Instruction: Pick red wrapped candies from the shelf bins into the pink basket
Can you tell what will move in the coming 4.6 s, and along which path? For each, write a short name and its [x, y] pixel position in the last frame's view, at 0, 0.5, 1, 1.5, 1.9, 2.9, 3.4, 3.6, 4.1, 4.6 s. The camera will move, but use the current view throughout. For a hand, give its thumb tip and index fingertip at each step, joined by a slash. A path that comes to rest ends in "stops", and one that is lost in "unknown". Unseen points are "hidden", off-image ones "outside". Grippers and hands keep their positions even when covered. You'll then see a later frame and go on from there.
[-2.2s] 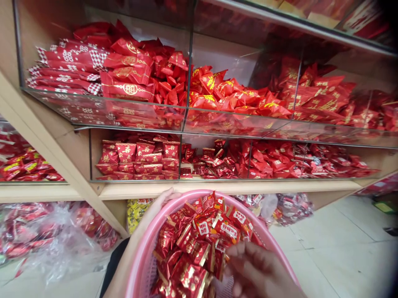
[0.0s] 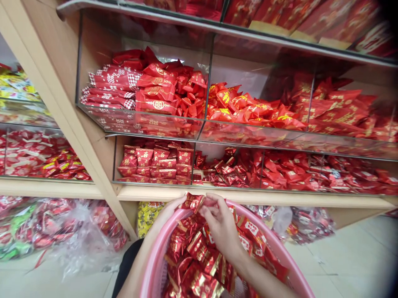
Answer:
pink plastic basket: [223, 267] [223, 271] [224, 275] [225, 279] [221, 270] [220, 258] [222, 262] [222, 262] [223, 265] [223, 270]
red candy with gold edges: [193, 201] [195, 203] [241, 257] [203, 269] [194, 243] hidden hidden hidden hidden hidden
red candy with gold edges: hidden hidden hidden hidden hidden hidden [229, 166] [213, 195] [197, 200] [196, 205]
right hand: [206, 205]/[204, 199] [202, 201]/[208, 212] [256, 256]/[265, 274] [209, 263]/[222, 268] [199, 236]/[207, 243] [235, 179]/[222, 173] [227, 169]/[227, 165] [212, 189]/[216, 190] [199, 190]/[205, 197] [205, 191]/[209, 204]

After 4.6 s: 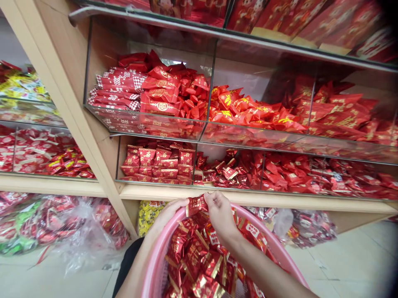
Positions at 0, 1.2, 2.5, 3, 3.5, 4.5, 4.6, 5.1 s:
pink plastic basket: [223, 269] [223, 278] [227, 279] [224, 278] [220, 276] [222, 272] stops
red candy with gold edges: [197, 205] [252, 255] [173, 275] [185, 240] [186, 223] hidden hidden hidden
left hand: [190, 201]/[194, 200] [187, 194]/[194, 201] stops
right hand: [205, 191]/[209, 204] [261, 255]/[266, 268] [182, 262]/[181, 275] [197, 223]/[201, 231] [191, 208]/[190, 213] [194, 175]/[198, 172] [195, 175]/[198, 172] [196, 170]/[199, 170]

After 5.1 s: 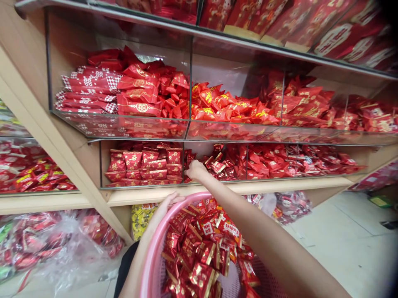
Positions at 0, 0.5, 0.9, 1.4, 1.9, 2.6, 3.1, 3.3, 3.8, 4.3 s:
red candy with gold edges: hidden [212, 171] [213, 213] [212, 210] [210, 213] [215, 223] [204, 228] [203, 229] [200, 231] [196, 236]
right hand: [185, 168]/[189, 168] [213, 168]/[216, 171] [210, 200]/[208, 202] [213, 215]/[214, 203] [220, 218]/[211, 203] [215, 227]/[213, 217] [206, 230]/[205, 227] [206, 230]/[205, 234] [203, 226]/[201, 229] [203, 232]/[199, 238]

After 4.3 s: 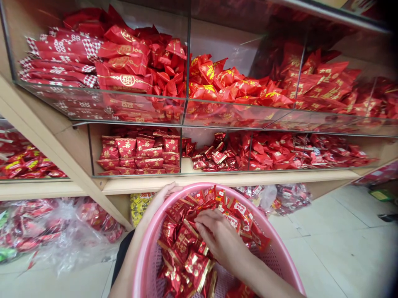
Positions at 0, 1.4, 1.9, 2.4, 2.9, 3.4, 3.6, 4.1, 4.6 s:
pink plastic basket: [215, 255] [217, 253] [214, 256] [212, 254] [212, 253] [213, 253] [213, 252] [212, 248] [212, 246]
red candy with gold edges: hidden hidden [213, 191] [205, 193] [205, 197] [210, 201] [205, 205] [196, 215] [189, 216]
right hand: [199, 223]/[195, 228] [193, 160]/[197, 152] [220, 185]/[205, 189] [208, 186]/[197, 192] [203, 202]/[200, 190] [205, 208]/[205, 192] [205, 209]/[202, 206] [197, 219]/[195, 213] [193, 216]/[189, 215]

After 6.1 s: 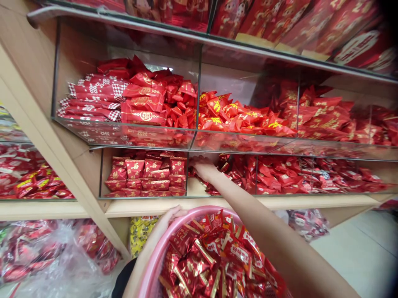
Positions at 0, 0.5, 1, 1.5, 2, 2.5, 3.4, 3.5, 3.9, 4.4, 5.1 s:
pink plastic basket: [215, 272] [219, 280] [222, 294] outside outside stops
red candy with gold edges: hidden [203, 203] [192, 216] [191, 217] [194, 215] [217, 229] [219, 239] [220, 240] [219, 247] [208, 252] hidden
left hand: [181, 207]/[187, 212] [181, 206]/[190, 212] [187, 213]/[191, 211] [185, 214]/[190, 212] [185, 213]/[191, 210] [181, 208]/[189, 212] [185, 212]/[189, 211] [184, 211]/[189, 213] [180, 210]/[186, 209] [181, 211]/[186, 208] [185, 211]/[191, 213]
right hand: [195, 168]/[189, 167] [214, 192]/[214, 199] [199, 205]/[201, 214] [197, 199]/[207, 217] [189, 215]/[192, 211] [217, 227]/[215, 223] [228, 226]/[216, 218] [226, 232]/[215, 221] [217, 253]/[213, 234] [209, 259]/[208, 246] [203, 249]/[199, 231]

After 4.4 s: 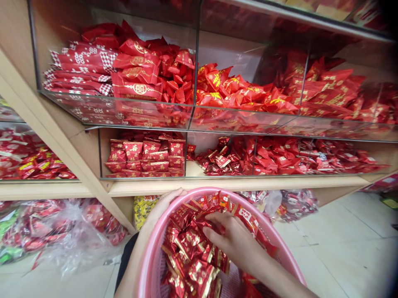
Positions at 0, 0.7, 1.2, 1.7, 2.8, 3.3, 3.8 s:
pink plastic basket: [220, 258] [220, 258] [218, 251] [214, 248] [218, 252] stops
red candy with gold edges: [191, 151] [191, 151] [191, 151] hidden [199, 190] [193, 190] [193, 191]
right hand: [206, 229]/[205, 219] [201, 221]/[197, 207] [202, 152]/[199, 147] [188, 143]/[189, 142] [212, 196]/[207, 194] [200, 197]/[196, 190] [203, 196]/[202, 181]

